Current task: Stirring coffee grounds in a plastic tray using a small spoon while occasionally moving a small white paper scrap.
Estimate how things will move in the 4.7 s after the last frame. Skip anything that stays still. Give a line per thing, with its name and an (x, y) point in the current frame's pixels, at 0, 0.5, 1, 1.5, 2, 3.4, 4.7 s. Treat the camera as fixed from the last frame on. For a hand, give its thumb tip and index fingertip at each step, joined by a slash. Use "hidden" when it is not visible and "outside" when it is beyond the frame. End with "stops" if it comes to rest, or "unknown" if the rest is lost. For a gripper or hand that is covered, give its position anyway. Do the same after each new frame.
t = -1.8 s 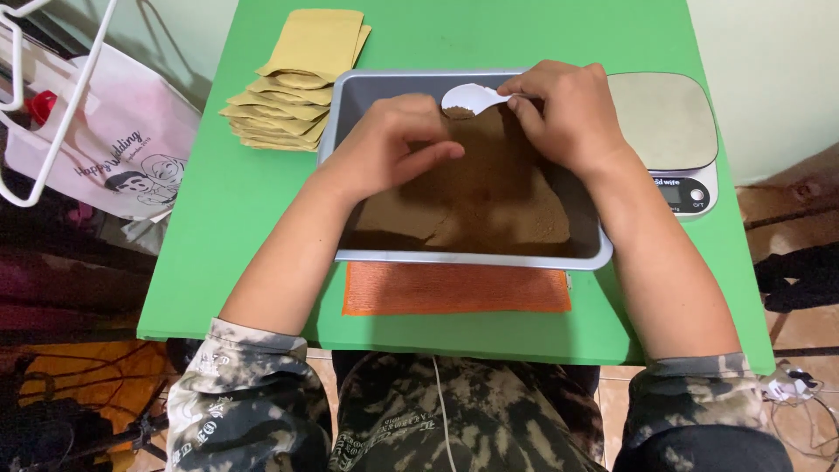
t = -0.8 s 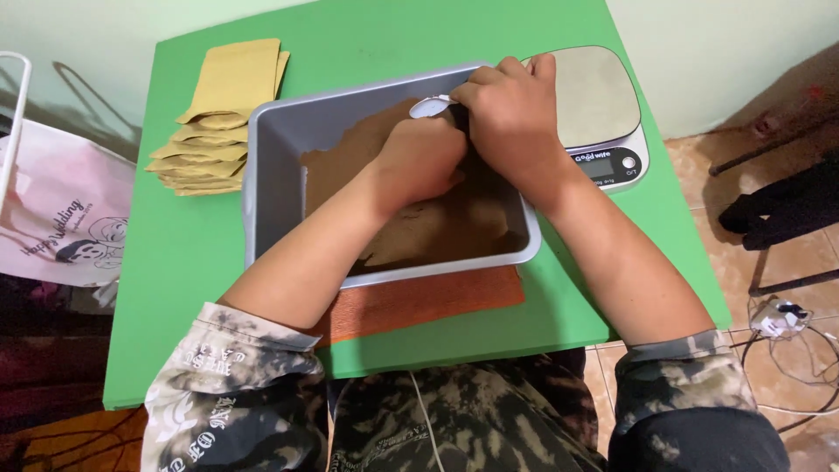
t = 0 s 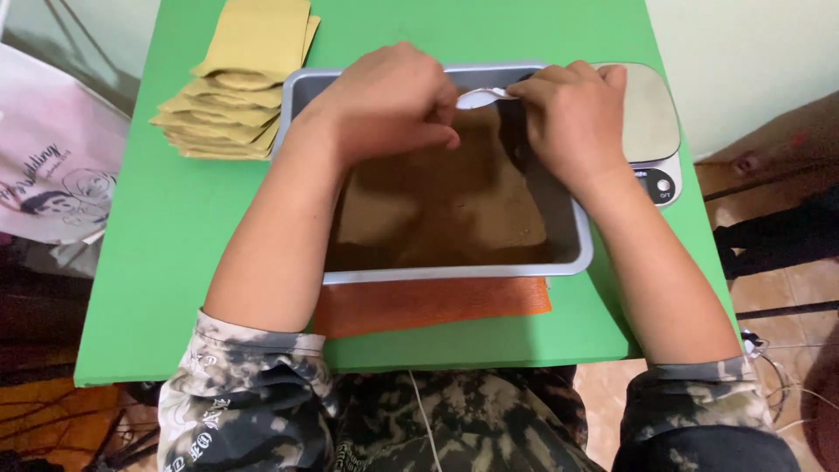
left hand: (448, 140)/(424, 139) (469, 133)/(418, 133) (484, 188)/(502, 197) (510, 230)/(499, 228) (491, 196)/(480, 208) (512, 177)/(493, 198) (459, 119)/(426, 116)
right hand: (535, 99)/(508, 93) (532, 100)/(504, 93) (528, 97)/(504, 92) (534, 99)/(505, 92) (534, 100)/(501, 97) (520, 96)/(505, 100) (509, 107)/(497, 94)

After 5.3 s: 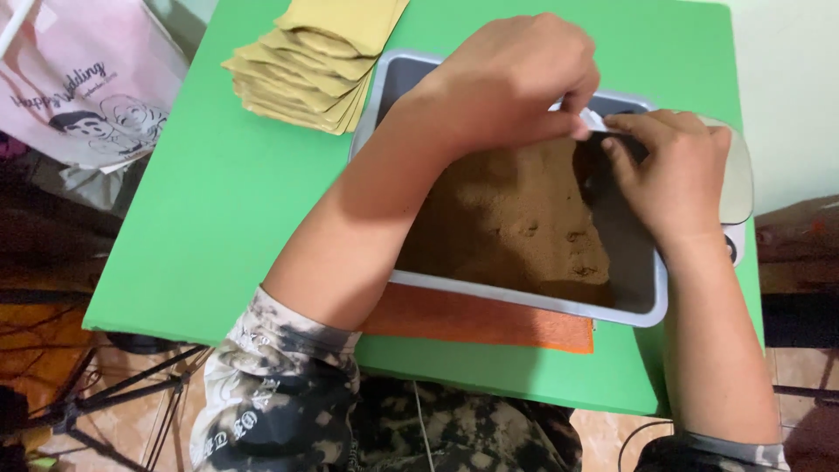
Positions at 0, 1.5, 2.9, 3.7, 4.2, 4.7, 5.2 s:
small white plastic spoon: (596, 122) (553, 124) (594, 163) (591, 194) (589, 213) (589, 150) (578, 156)
left hand: (579, 131)/(557, 118) (580, 74)/(584, 57) (363, 135)/(405, 144) (329, 218)/(379, 189) (335, 207)/(387, 178) (342, 206)/(386, 183) (346, 193)/(385, 179)
right hand: (609, 141)/(606, 123) (600, 148)/(567, 131) (627, 174)/(636, 161) (611, 234)/(599, 236) (593, 209)/(603, 217) (613, 119)/(616, 135) (615, 133)/(588, 146)

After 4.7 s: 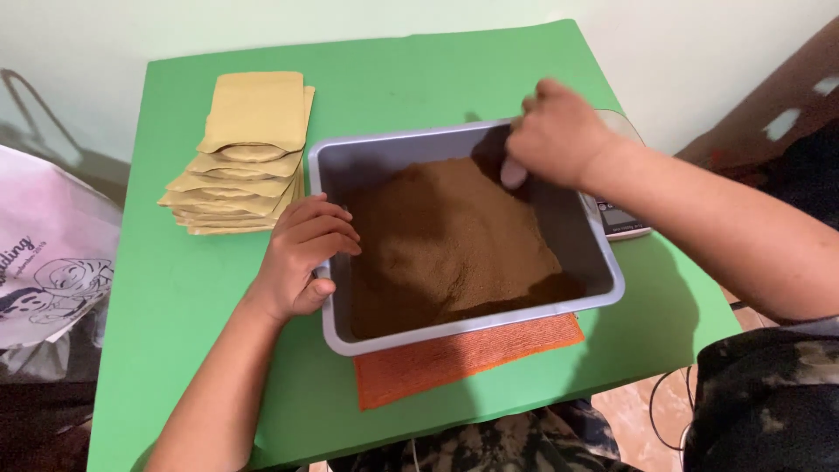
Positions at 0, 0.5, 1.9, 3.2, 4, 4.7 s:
small white plastic spoon: (515, 168) (509, 176) hidden (476, 138) (525, 180) hidden
left hand: (327, 296)/(356, 257) (328, 285)/(354, 255) (328, 289)/(352, 202) (327, 279)/(351, 209) (333, 285)/(356, 206) (327, 278)/(354, 211)
right hand: (524, 138)/(532, 149) (530, 150)/(513, 166) (393, 264)/(386, 278) (513, 121)/(496, 123) (519, 145)/(531, 157) (550, 229)/(530, 238)

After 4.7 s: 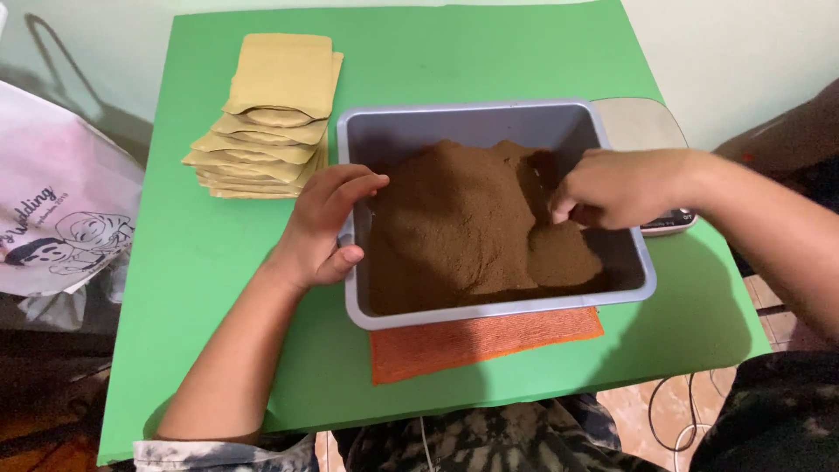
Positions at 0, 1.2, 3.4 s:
left hand: (355, 249)/(384, 184) (358, 250)/(388, 187) (391, 272)/(375, 258)
right hand: (581, 220)/(558, 228) (566, 175)/(544, 183) unknown

